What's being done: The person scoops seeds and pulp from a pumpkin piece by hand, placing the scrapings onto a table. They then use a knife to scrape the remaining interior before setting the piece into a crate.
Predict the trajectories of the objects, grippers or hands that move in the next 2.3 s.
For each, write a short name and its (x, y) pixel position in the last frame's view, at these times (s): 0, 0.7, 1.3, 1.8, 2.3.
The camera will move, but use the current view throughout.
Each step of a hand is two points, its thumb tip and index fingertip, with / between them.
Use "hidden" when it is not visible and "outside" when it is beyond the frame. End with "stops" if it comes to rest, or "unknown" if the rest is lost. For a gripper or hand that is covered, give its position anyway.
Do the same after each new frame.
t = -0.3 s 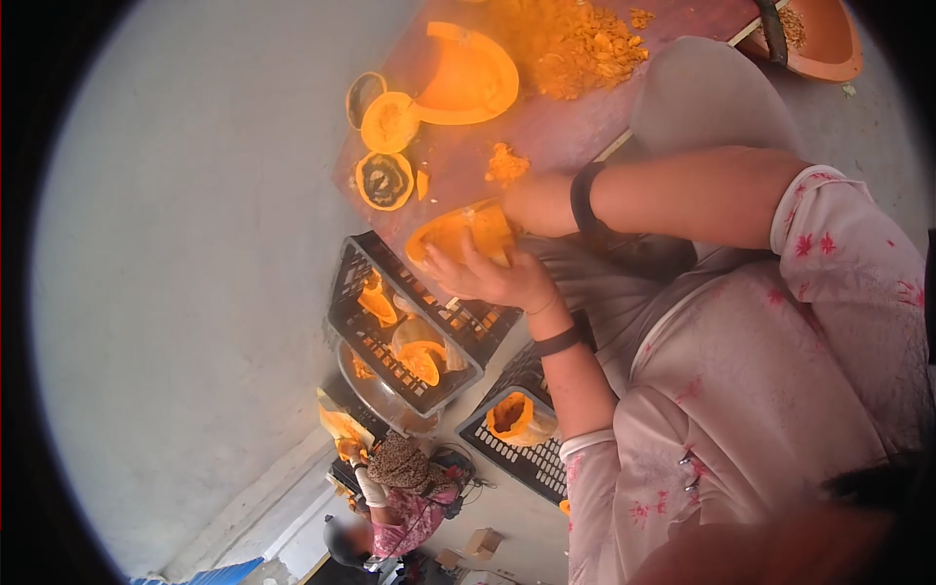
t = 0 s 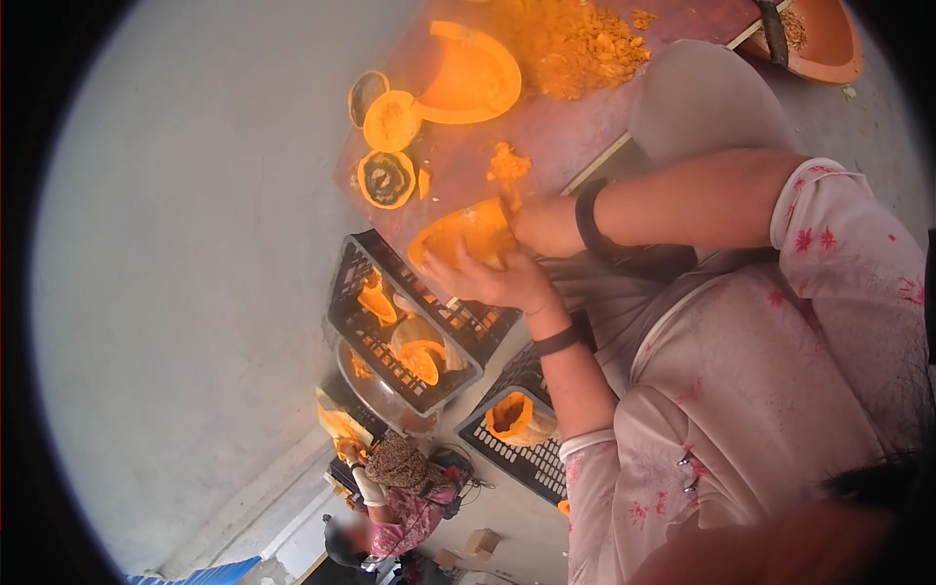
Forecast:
right hand: (535, 237)/(530, 233) (534, 237)/(532, 230) (523, 234)/(517, 229) (516, 227)/(515, 224) (522, 231)/(520, 230)

